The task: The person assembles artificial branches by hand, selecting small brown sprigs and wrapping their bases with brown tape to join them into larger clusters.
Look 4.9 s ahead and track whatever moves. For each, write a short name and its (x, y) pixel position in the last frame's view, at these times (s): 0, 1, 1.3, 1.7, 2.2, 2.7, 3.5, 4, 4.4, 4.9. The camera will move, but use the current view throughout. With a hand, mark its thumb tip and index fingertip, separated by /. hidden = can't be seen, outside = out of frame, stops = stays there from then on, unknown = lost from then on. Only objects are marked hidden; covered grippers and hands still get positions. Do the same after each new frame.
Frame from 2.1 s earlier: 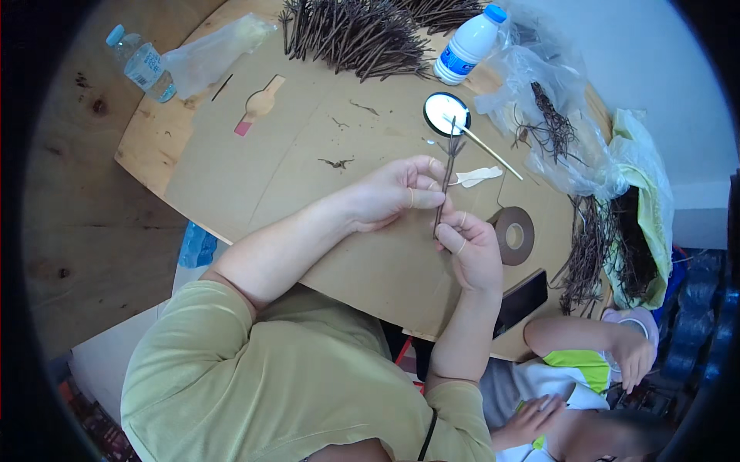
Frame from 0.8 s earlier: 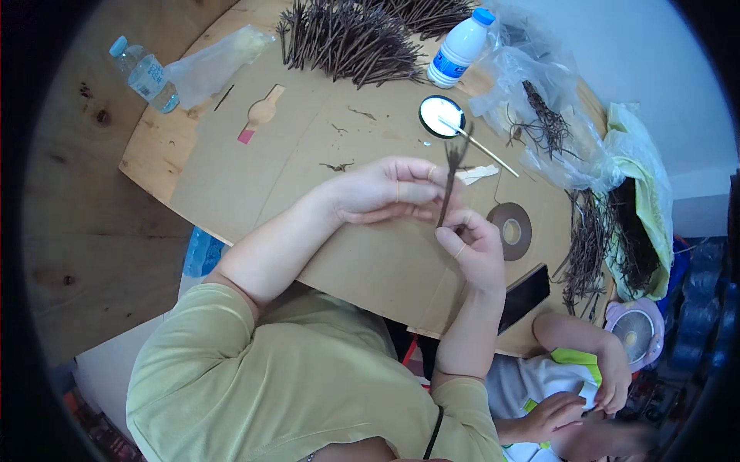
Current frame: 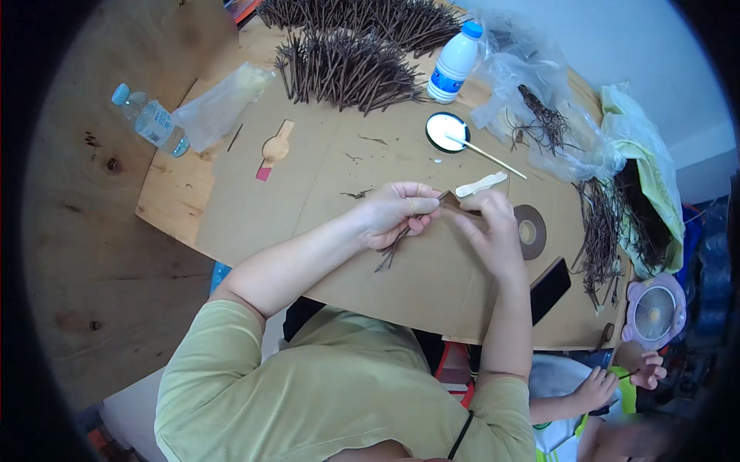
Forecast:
brown branched sprig: (407, 229) (396, 217) (395, 218) (394, 218) (395, 216) (396, 212) (394, 211) (393, 211) (393, 211) (396, 216)
wooden glue stick: (488, 157) (470, 171) (471, 173) (474, 173) (475, 172) (482, 150) (462, 166) (467, 173) (480, 153) (488, 157)
left hand: (434, 202)/(438, 199) (416, 181)/(427, 183) (416, 182)/(426, 183) (416, 184)/(427, 184) (414, 181)/(423, 181) (414, 178)/(421, 181) (411, 174)/(420, 174) (411, 172)/(420, 172) (410, 175)/(420, 173) (419, 190)/(426, 185)
right hand: (467, 217)/(471, 206) (475, 176)/(474, 169) (476, 177)/(475, 171) (478, 178)/(473, 171) (481, 175)/(474, 169) (487, 157)/(486, 137) (465, 169)/(461, 164) (468, 177)/(463, 173) (481, 156)/(483, 147) (439, 194)/(436, 189)

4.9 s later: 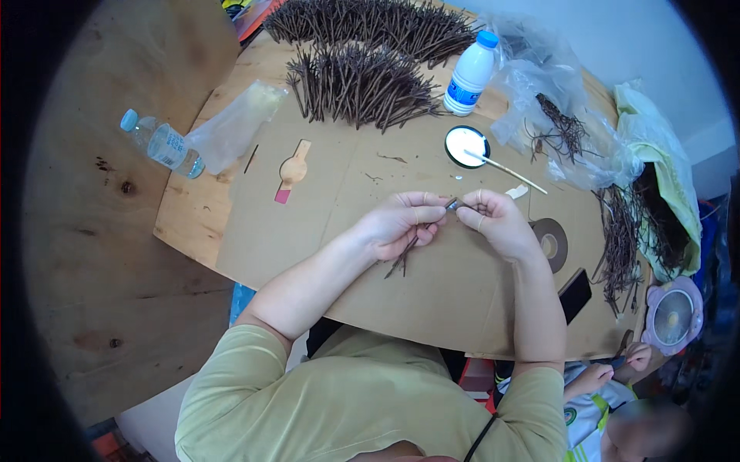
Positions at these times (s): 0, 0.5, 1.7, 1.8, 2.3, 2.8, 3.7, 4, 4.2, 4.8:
brown branched sprig: (417, 237) (470, 220) (482, 244) (482, 243) (472, 242) (463, 242) (456, 246) stops
left hand: (440, 210)/(447, 204) (456, 220)/(469, 210) (473, 234)/(482, 220) (473, 232)/(483, 220) (467, 232)/(471, 219) (465, 221)/(461, 208) (463, 218)/(455, 205) (465, 217)/(454, 207) (464, 219)/(453, 208) (460, 213)/(460, 187)
right hand: (459, 213)/(457, 208) (476, 222)/(471, 219) (474, 251)/(487, 246) (475, 251)/(487, 245) (467, 254)/(475, 244) (460, 259)/(463, 250) (455, 263)/(456, 252) (455, 265)/(455, 254) (457, 264)/(448, 258) (469, 264)/(457, 272)

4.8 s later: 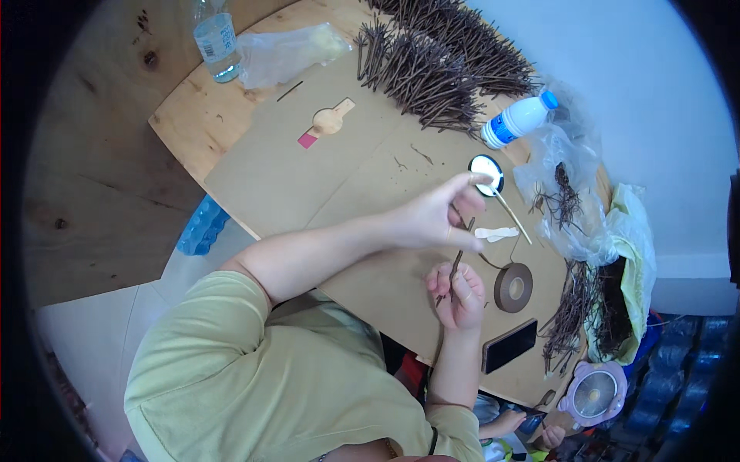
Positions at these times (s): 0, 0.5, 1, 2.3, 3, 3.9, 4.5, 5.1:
brown branched sprig: hidden hidden hidden (489, 207) (457, 159) (467, 177) (465, 170) (440, 145)
left hand: (477, 229)/(486, 208) (433, 99)/(432, 102) (355, 46)/(347, 41) (472, 225)/(477, 216) (446, 176)/(451, 168) (458, 182)/(465, 179) (456, 177)/(463, 173) (430, 161)/(432, 154)
right hand: (461, 276)/(447, 279) (500, 274)/(453, 255) (517, 277)/(502, 257) (491, 218)/(497, 208) (514, 211)/(512, 201) (506, 210)/(503, 205) (512, 208)/(512, 203) (512, 77)/(504, 75)

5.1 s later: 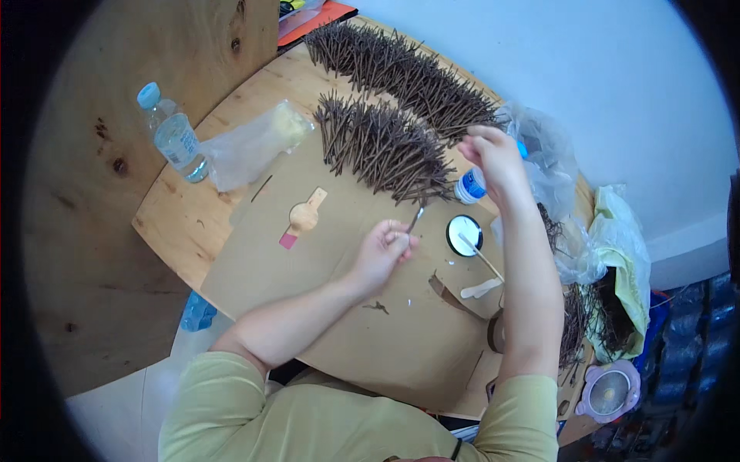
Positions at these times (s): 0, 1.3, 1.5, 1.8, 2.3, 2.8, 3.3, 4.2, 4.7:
brown branched sprig: (415, 219) (428, 227) (418, 222) (420, 220) (415, 218) (445, 253) (458, 276) (451, 269) (448, 266)
tape-wrapped brown sprig: hidden hidden hidden (480, 120) (478, 97) (454, 328) (449, 335) (446, 326) (447, 323)
left hand: (408, 238)/(409, 229) (420, 248)/(422, 239) (413, 240)/(415, 231) (415, 239)/(417, 230) (408, 235)/(408, 226) (448, 281)/(452, 268) (458, 304)/(460, 293) (450, 303)/(453, 291) (449, 302)/(450, 286)
right hand: (477, 135)/(469, 133) (496, 144)/(496, 142) (490, 122)/(493, 120) (484, 114)/(484, 116) (472, 101)/(471, 108) (463, 309)/(450, 294) (448, 324)/(455, 311) (447, 318)/(446, 308) (446, 316)/(447, 307)

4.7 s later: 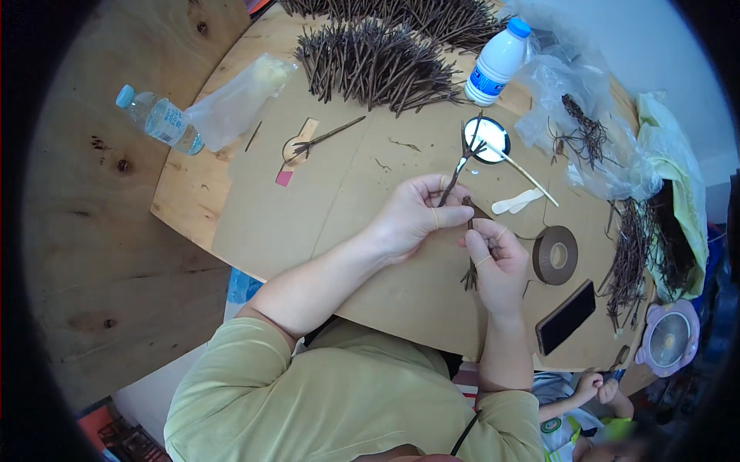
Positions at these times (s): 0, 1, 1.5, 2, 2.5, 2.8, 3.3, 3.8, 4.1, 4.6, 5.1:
brown branched sprig: (459, 169) (474, 172) (466, 191) (450, 164) (443, 168) (440, 170) (439, 174) (438, 174) (437, 173) (441, 178) (438, 181)
tape-wrapped brown sprig: (472, 244) (521, 224) (540, 227) (491, 243) (483, 232) (479, 235) (475, 238) (477, 240) (475, 243) (468, 250) (468, 248)
left hand: (467, 214)/(468, 195) (464, 178)/(476, 169) (451, 184)/(469, 173) (462, 195)/(486, 197) (474, 198)/(482, 194) (472, 198)/(477, 196) (470, 198)/(475, 194) (472, 205)/(477, 196) (472, 208)/(474, 195) (472, 207)/(472, 196) (468, 211)/(465, 199)
right hand: (470, 235)/(471, 224) (524, 218)/(527, 209) (540, 223)/(546, 215) (492, 235)/(489, 223) (481, 230)/(484, 221) (477, 230)/(478, 220) (475, 232)/(479, 218) (481, 234)/(475, 219) (478, 240)/(471, 222) (473, 241)/(469, 227) (472, 240)/(460, 226)

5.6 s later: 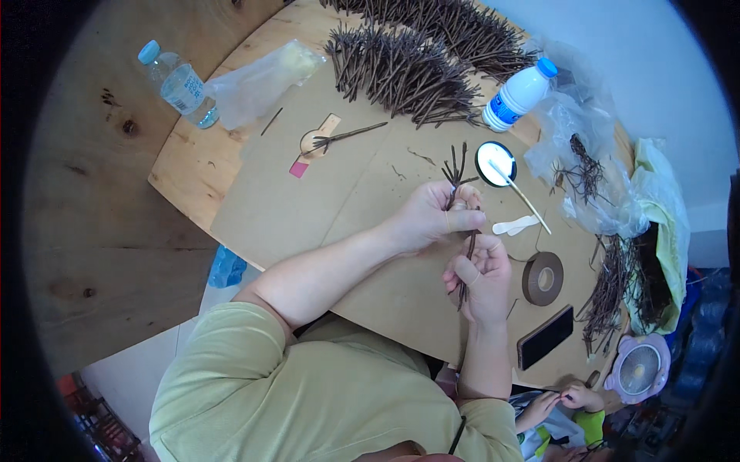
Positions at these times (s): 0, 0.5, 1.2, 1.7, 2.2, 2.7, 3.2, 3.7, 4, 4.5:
brown branched sprig: (453, 193) (451, 186) (309, 104) (278, 93) (247, 92) (350, 89) (459, 165) (507, 211) (501, 219) (499, 225)
tape-wrapped brown sprig: (468, 256) (465, 253) (486, 6) hidden hidden hidden hidden hidden hidden hidden
tape-wrapped brown sprig: (348, 135) (348, 135) (348, 135) (348, 135) (352, 102) hidden hidden hidden hidden hidden
left hand: (480, 222)/(478, 209) (478, 217)/(473, 207) (329, 101)/(334, 96) (293, 98)/(303, 97) (268, 93)/(275, 87) (356, 118)/(353, 102) (446, 190)/(451, 178) (498, 238)/(498, 220) (490, 230)/(485, 226) (486, 222)/(477, 231)
right hand: (464, 255)/(468, 242) (472, 246)/(457, 241) (478, 17)/(478, 19) (480, 20)/(466, 11) (363, 119)/(363, 110) (471, 108)/(475, 108) (480, 227)/(490, 208) (509, 247)/(526, 225) stops

